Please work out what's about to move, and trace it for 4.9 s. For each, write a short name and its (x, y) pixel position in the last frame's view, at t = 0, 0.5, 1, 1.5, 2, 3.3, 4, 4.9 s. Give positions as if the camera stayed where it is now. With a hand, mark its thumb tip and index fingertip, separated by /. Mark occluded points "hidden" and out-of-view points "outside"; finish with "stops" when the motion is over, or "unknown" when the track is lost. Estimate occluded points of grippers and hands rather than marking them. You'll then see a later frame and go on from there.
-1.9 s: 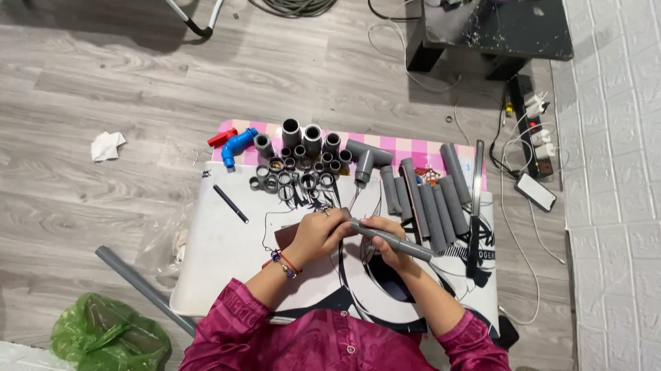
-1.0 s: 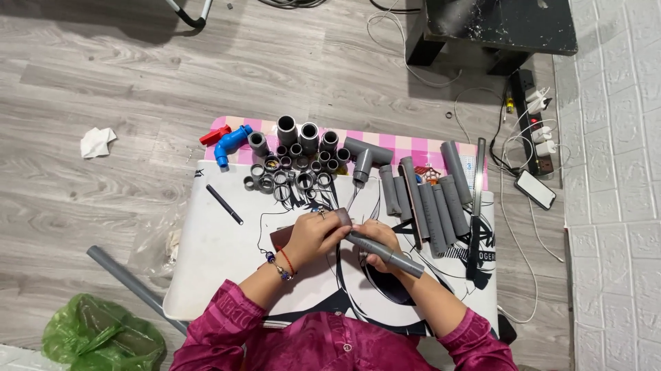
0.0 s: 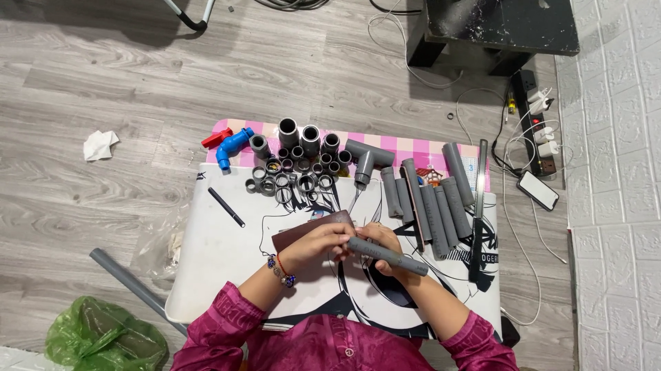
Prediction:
gray PVC pipe with coupling: (387, 256) (388, 254) (386, 252) (381, 256) (388, 255) (382, 249) (394, 240) (389, 251)
left hand: (347, 235)/(352, 243) (346, 240)/(350, 246) (346, 226)/(346, 229) (343, 228)/(341, 234) (346, 237)/(348, 243) (340, 224)/(330, 212) (343, 245)/(327, 182) (258, 198)/(221, 185)
right hand: (379, 268)/(354, 229) (378, 268)/(352, 227) (375, 265)/(352, 227) (366, 266)/(353, 227) (384, 271)/(356, 223) (361, 254)/(354, 217) (379, 235)/(375, 203) (367, 245)/(367, 219)

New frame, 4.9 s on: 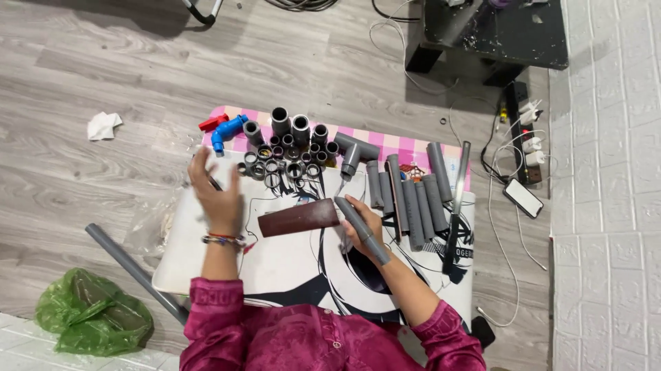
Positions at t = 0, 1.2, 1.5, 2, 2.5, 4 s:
gray PVC pipe with coupling: (362, 230) (374, 221) (370, 218) (375, 216) (378, 229) (382, 226)
left hand: (240, 165)/(202, 148) (186, 159)/(182, 152) (186, 159)/(185, 153) (183, 155)/(183, 150) (186, 154)/(186, 150) (185, 155)/(180, 156)
right hand: (342, 221)/(345, 197) (357, 219)/(354, 191) (354, 214)/(351, 187) (361, 211)/(360, 183) (363, 222)/(364, 198) (365, 215)/(363, 193)

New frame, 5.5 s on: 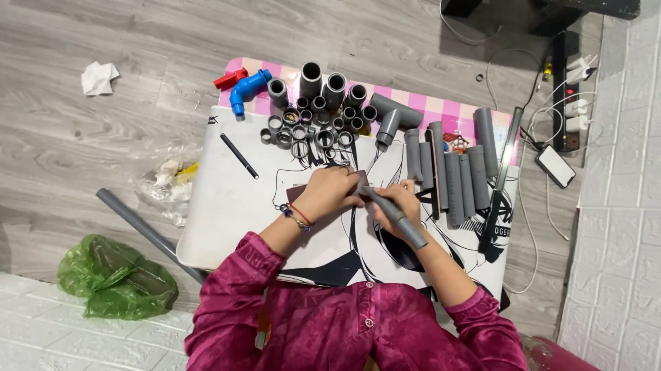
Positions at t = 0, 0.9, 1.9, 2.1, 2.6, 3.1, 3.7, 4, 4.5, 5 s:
gray PVC pipe with coupling: (393, 215) (412, 218) stops
left hand: (362, 204)/(350, 187) (364, 209)/(352, 189) (357, 192)/(386, 174) (356, 191)/(385, 177) (357, 190)/(384, 177) (356, 191)/(386, 176) (355, 190)/(388, 178) (355, 189)/(387, 177) (356, 189)/(388, 176) (352, 187)/(381, 178)
right hand: (370, 204)/(375, 192) (384, 206)/(386, 199) (390, 200)/(395, 190) (391, 200)/(397, 191) (398, 199)/(403, 191) stops

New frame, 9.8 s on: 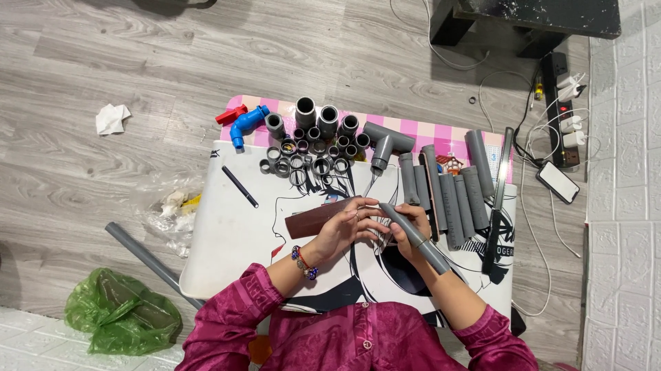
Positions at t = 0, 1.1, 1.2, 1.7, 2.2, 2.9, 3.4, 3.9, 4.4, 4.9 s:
gray PVC pipe with coupling: (414, 238) (414, 238) (414, 238) (413, 238) (414, 239) (397, 234) (397, 237) (389, 235) (390, 235) (384, 234)
left hand: (351, 211)/(375, 200) (350, 212)/(381, 196) (350, 212)/(381, 196) (351, 212)/(381, 196) (355, 219)/(382, 201) (353, 239)/(340, 220) (353, 230)/(343, 216) stops
right hand: (395, 222)/(399, 211) (395, 221)/(399, 210) (394, 221)/(398, 211) (393, 221)/(398, 210) (395, 221)/(398, 210) (377, 220)/(378, 208) (375, 227)/(375, 212) (366, 224)/(366, 215) (365, 222)/(368, 218) (358, 219)/(362, 214)

